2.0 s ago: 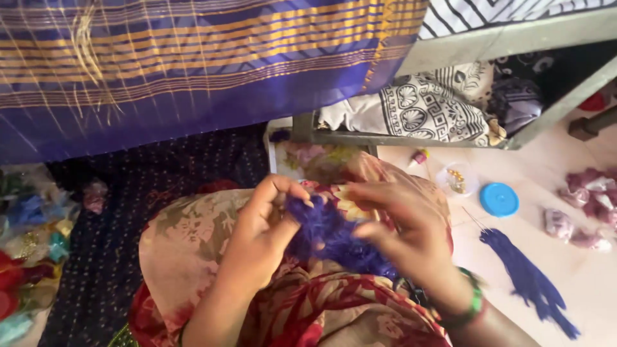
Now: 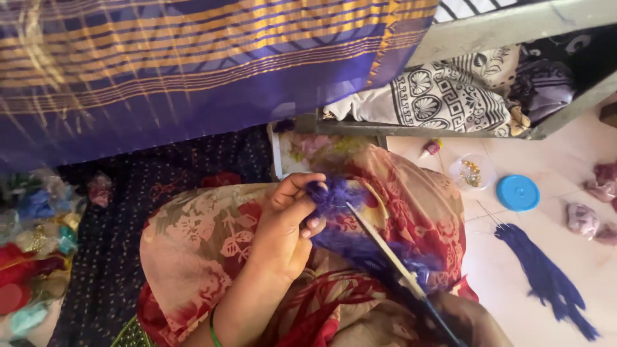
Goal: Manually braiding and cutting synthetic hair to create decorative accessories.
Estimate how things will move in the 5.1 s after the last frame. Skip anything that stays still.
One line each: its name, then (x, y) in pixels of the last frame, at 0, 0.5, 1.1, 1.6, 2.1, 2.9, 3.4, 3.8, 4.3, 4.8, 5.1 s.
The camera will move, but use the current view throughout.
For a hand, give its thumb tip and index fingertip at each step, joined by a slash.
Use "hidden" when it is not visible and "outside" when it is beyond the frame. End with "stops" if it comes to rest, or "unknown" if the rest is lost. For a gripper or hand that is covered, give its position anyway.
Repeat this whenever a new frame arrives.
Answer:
long blue fiber bundle: (345, 231) (334, 230) (338, 231) (343, 231) (344, 228) (351, 235) (342, 240) (293, 221) (255, 206) (291, 186) (338, 184)
black-handled scissors: (409, 280) (405, 278) (402, 276) (400, 274) (397, 270) (388, 260) (422, 239) (433, 221) (436, 218) stops
left hand: (317, 196)/(317, 181) (312, 191)/(315, 177) (314, 194)/(314, 181) (319, 196)/(318, 181) (319, 194)/(317, 179) (324, 199)/(321, 181) (306, 200)/(300, 178) (239, 191)/(229, 179) (227, 195)/(225, 171) (178, 242)/(192, 225) (239, 235)/(255, 219)

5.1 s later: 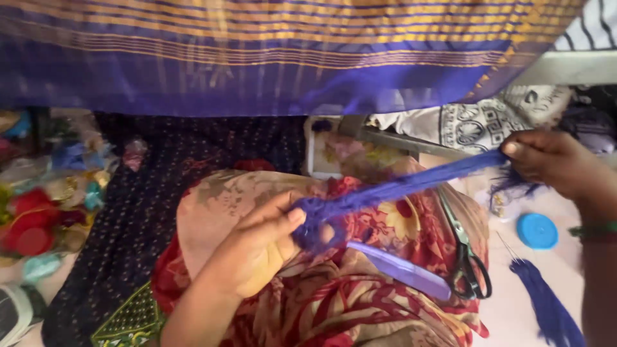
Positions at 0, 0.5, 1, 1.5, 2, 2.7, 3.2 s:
long blue fiber bundle: (390, 189) (418, 198) (420, 195) (425, 187) (418, 189) (417, 189) (411, 183)
black-handled scissors: (461, 238) (461, 238) (483, 258) (447, 309) (410, 281) (408, 270) (417, 275)
left hand: (302, 220)/(317, 208) (364, 202)/(376, 200) (356, 205)/(353, 199) (362, 192)/(366, 190) (365, 196)/(373, 194) (366, 197)/(372, 197) (357, 192)/(362, 191)
right hand: (513, 148)/(508, 160) (468, 264)/(473, 253) (495, 296)/(504, 274) outside/(482, 346) (453, 346)/(445, 309) (437, 338)/(430, 297) (433, 330)/(433, 319)

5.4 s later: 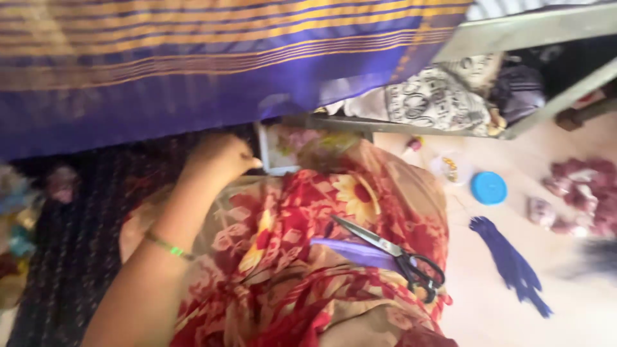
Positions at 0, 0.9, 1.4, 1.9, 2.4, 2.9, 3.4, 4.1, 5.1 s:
long blue fiber bundle: hidden (339, 202) (427, 212) (424, 190) (428, 200) (396, 191) (351, 191) (359, 195) (368, 203)
left hand: (263, 167)/(256, 129) (215, 212)/(216, 180) (417, 192)/(419, 201) (410, 168)/(405, 153) (339, 171)/(332, 164) (338, 197)/(338, 187) (314, 177)/(317, 167) (285, 179)/(286, 182) (316, 192)/(317, 193)

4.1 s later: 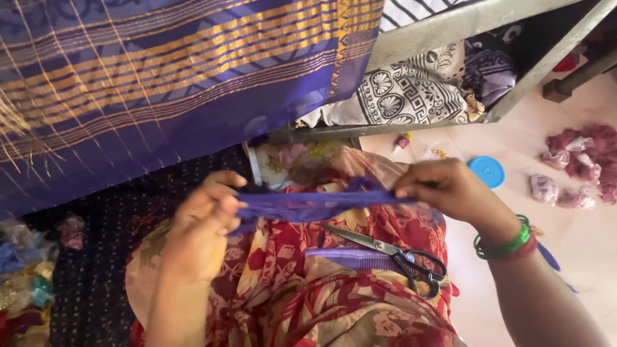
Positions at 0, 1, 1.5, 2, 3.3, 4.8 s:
long blue fiber bundle: (313, 204) (338, 208) (324, 211) (318, 206) (348, 204) (324, 219)
purple plastic comb: (359, 258) (359, 258) (359, 258) (359, 258) (359, 258) (423, 220)
left hand: (237, 204)/(239, 207) (284, 208)/(286, 209) (280, 216)/(281, 212) (274, 217)/(274, 204) (300, 192)/(306, 202) (249, 148)/(258, 156)
right hand: (407, 186)/(402, 184) (407, 207)/(408, 197) (361, 200)/(351, 188) (367, 175)/(365, 176) (421, 254)/(418, 246) (431, 206)/(407, 217)

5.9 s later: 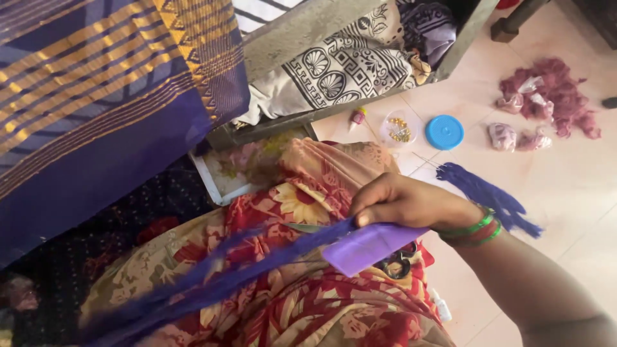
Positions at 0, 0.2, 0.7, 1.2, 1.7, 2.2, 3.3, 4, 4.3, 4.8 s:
long blue fiber bundle: (227, 280) (264, 243) (317, 211) (304, 232) (307, 231) (302, 241) (283, 246) (286, 233) (284, 237) (266, 236)
purple plastic comb: (374, 246) (442, 184) (433, 169) (427, 159) (426, 141) (424, 121) (440, 122) (447, 124) (432, 128) hidden
left hand: (62, 322)/(82, 299) (148, 299)/(152, 277) (301, 219)/(296, 221) (282, 245)/(282, 246) (284, 249)/(286, 252) (283, 253)/(285, 254) (255, 262)/(252, 260) (266, 246)/(266, 243) (263, 251)/(261, 250) (221, 275)/(223, 272)
right hand: (363, 218)/(360, 220) (426, 169)/(417, 178) (437, 195)/(445, 177) (428, 186)/(434, 183) (396, 200)/(405, 187) (423, 170)/(428, 165) (422, 169)/(422, 157) (437, 169)/(436, 165) (411, 186)/(413, 177) (408, 178)/(410, 160)

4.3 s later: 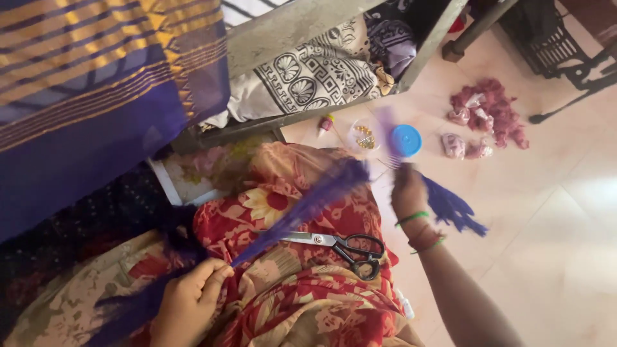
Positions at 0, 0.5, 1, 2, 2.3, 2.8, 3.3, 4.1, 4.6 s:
long blue fiber bundle: (251, 252) (233, 252) (220, 263) (225, 269) (220, 273) (216, 271) (216, 265) (217, 268) (190, 257)
purple plastic comb: (391, 137) hidden hidden (338, 146) (392, 125) (372, 128) (328, 156) (306, 175) (337, 179)
left hand: (229, 268)/(227, 267) (183, 297)/(186, 294) (168, 303)/(169, 302) (179, 306)/(178, 301) (172, 312)/(173, 310) (162, 318)/(165, 317) (161, 316)/(165, 314) (166, 315)/(170, 313) (122, 300)/(126, 294)
right hand: (374, 193)/(376, 184) (372, 185)/(373, 168) (375, 177)/(371, 168) (359, 187)/(359, 178) (393, 164)/(392, 157) (368, 173)/(366, 158) (358, 183)/(354, 170) (354, 191)/(354, 178) (380, 205)/(369, 203)

